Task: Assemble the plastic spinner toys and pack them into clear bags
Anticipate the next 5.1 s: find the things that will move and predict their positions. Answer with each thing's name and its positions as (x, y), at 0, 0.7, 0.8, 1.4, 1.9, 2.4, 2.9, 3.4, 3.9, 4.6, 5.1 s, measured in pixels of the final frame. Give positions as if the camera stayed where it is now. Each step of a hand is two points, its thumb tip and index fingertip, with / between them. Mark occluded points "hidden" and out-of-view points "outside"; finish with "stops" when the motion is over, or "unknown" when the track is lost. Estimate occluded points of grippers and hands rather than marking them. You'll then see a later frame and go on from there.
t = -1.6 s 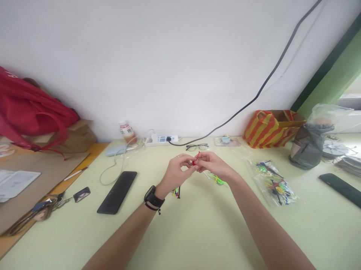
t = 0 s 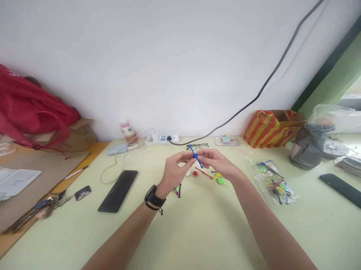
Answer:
blue plastic disc: (195, 155) (192, 167) (193, 173) (188, 177) stops
blue plastic stick: (196, 157) (198, 155) (198, 157) (201, 176) stops
black plastic disc: hidden hidden hidden hidden (220, 169) (208, 163) (194, 167) (193, 181) stops
black plastic stick: hidden hidden hidden (216, 172) (217, 168) (208, 161) (197, 165) (204, 176) stops
yellow plastic disc: (218, 175) (218, 175) (218, 175) (218, 175) hidden hidden hidden hidden (213, 166) (199, 159) (194, 165)
yellow plastic stick: (217, 176) (217, 176) (217, 176) (217, 176) hidden hidden hidden hidden (211, 167) (200, 160) (193, 161)
left hand: (195, 160)/(196, 155) (195, 170)/(193, 170) (195, 177)/(191, 178) (190, 180)/(193, 175) (189, 180)/(198, 175) (199, 172)/(201, 161) (192, 173)/(193, 172) (195, 185)/(196, 184) (191, 183)/(195, 173) (197, 171)/(199, 158) (192, 171)/(194, 169)
right hand: (197, 157)/(194, 159) (199, 162)/(196, 161) (200, 165)/(196, 161) (225, 173)/(218, 171) (226, 172)/(221, 172) (212, 165)/(209, 162) (198, 168)/(198, 165) (203, 167)/(202, 163) (214, 165)/(213, 166) (196, 164)/(202, 161) (195, 169)/(195, 165)

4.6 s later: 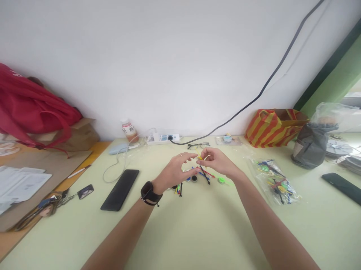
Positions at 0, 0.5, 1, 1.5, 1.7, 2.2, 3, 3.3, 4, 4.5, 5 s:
yellow plastic disc: (200, 158) (195, 164) (192, 177) (189, 188) (189, 188) (189, 187) stops
yellow plastic stick: (201, 159) (194, 160) (194, 162) (200, 175) (202, 182) stops
green plastic disc: (221, 180) (221, 180) hidden hidden hidden hidden (201, 162) (199, 162) (196, 172) (194, 180) (193, 183)
green plastic stick: (222, 181) hidden hidden hidden hidden hidden (201, 161) (200, 159) (199, 168) (208, 159) (206, 166)
left hand: (199, 171)/(200, 157) (193, 170)/(195, 168) (191, 179)/(191, 179) (188, 192)/(191, 190) (191, 190)/(195, 179) (191, 186)/(194, 177) (199, 168)/(198, 163) (198, 168)/(201, 166) (196, 176)/(197, 175) (194, 183)/(196, 183) (195, 190)/(199, 186)
right hand: (197, 163)/(203, 160) (196, 168)/(196, 164) (196, 169)/(196, 168) (200, 173)/(202, 169) (200, 173)/(202, 169) (199, 175)/(198, 169) (203, 165)/(204, 163) (197, 166)/(199, 164) (200, 174)/(199, 170) (208, 165)/(206, 164) (200, 172)/(201, 167)

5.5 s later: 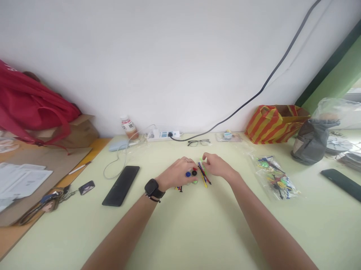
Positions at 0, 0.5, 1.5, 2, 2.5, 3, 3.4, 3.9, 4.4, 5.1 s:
pile of colorful spinner parts: (176, 184) (176, 184) (176, 184) (176, 184) (176, 184) (176, 184) (176, 184) (178, 177) stops
left hand: (198, 180)/(201, 173) (188, 184)/(192, 171) (199, 184)/(200, 176) (195, 184)/(197, 174) (187, 166)/(189, 161) (189, 170)/(190, 167) (189, 175)/(191, 171) (182, 181)/(184, 166) (182, 182)/(184, 166) (187, 183)/(191, 177)
right hand: (204, 164)/(203, 162) (209, 166)/(208, 167) (207, 168)/(204, 166) (203, 175)/(202, 170) (200, 177)/(197, 171) (195, 182)/(193, 173) (196, 181)/(194, 173) (186, 182)/(183, 168) (190, 180)/(193, 163) (196, 190)/(196, 175)

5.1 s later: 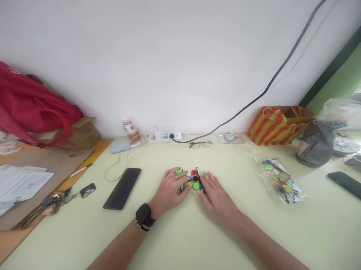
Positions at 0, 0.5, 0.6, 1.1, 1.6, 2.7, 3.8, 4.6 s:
clear plastic bag: hidden hidden hidden hidden (272, 175) (246, 170) (246, 154) (265, 160)
left hand: (190, 186)/(193, 179) (189, 185)/(194, 178) (188, 184)/(194, 179) (191, 187)/(193, 174) (189, 185)/(193, 176) (199, 157)/(199, 156) (223, 183)/(222, 173) (224, 171)/(226, 168)
right hand: (199, 193)/(199, 178) (200, 193)/(197, 180) (200, 193)/(196, 181) (200, 195)/(196, 178) (196, 198)/(193, 179) (243, 165)/(247, 160) (257, 134)/(257, 134) (227, 175)/(224, 175)

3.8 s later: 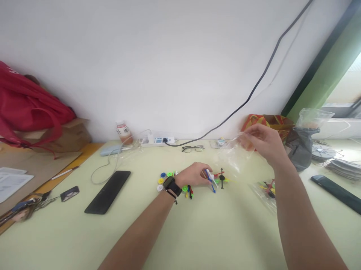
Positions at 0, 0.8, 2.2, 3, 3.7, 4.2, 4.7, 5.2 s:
clear plastic bag: (234, 156) (253, 162) stops
blue plastic disc: (210, 177) (213, 177) hidden (197, 170) (197, 178) stops
blue plastic stick: (212, 182) (215, 182) (210, 173) (215, 179) stops
green plastic disc: hidden hidden (228, 182) (218, 170) (207, 157) (207, 180) (203, 178) (203, 178)
green plastic stick: hidden hidden (228, 182) (219, 170) (208, 156) (212, 166) (210, 173) (211, 175)
left hand: (213, 186)/(213, 177) (214, 172)/(216, 170) (203, 179)/(201, 178) (199, 175)/(201, 171) (210, 163)/(209, 158) (209, 184)/(209, 183) (204, 181)/(205, 180) (205, 174)/(204, 174)
right hand: (243, 137)/(244, 137) (218, 178)/(214, 178) (217, 177)/(212, 173) (217, 170)/(218, 169) (209, 161)/(210, 161) (215, 174)/(213, 170) (214, 180)/(212, 176) (226, 198)/(221, 187)

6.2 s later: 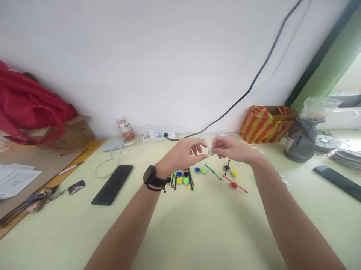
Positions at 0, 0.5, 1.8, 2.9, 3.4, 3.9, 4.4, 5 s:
blue plastic stick: (213, 172) (213, 172) (213, 172) (213, 172) (213, 172) (213, 172) (220, 176) (214, 177)
white plastic disc: (211, 151) (202, 147) (198, 179) (198, 176) (198, 176) hidden hidden hidden
white plastic stick: (211, 149) (202, 148) (214, 167) hidden hidden hidden hidden hidden
red plastic disc: (234, 185) (234, 185) (235, 184) (210, 152) (205, 159) (208, 180) hidden hidden
red plastic stick: (235, 185) (235, 185) (237, 184) (211, 153) (209, 146) (214, 162) (213, 168) (213, 177)
left hand: (210, 155)/(209, 152) (202, 150)/(207, 146) (201, 180)/(203, 172) (212, 156)/(212, 155) (209, 163)/(206, 164) (209, 185)/(210, 183) (207, 179)/(208, 175) (207, 177)/(209, 173)
right hand: (210, 154)/(216, 153) (203, 148)/(203, 144) (234, 185)/(236, 180) (210, 154)/(208, 155) (212, 151)/(207, 151) (213, 167)/(212, 163) (214, 175)/(207, 166) (213, 172)/(205, 165)

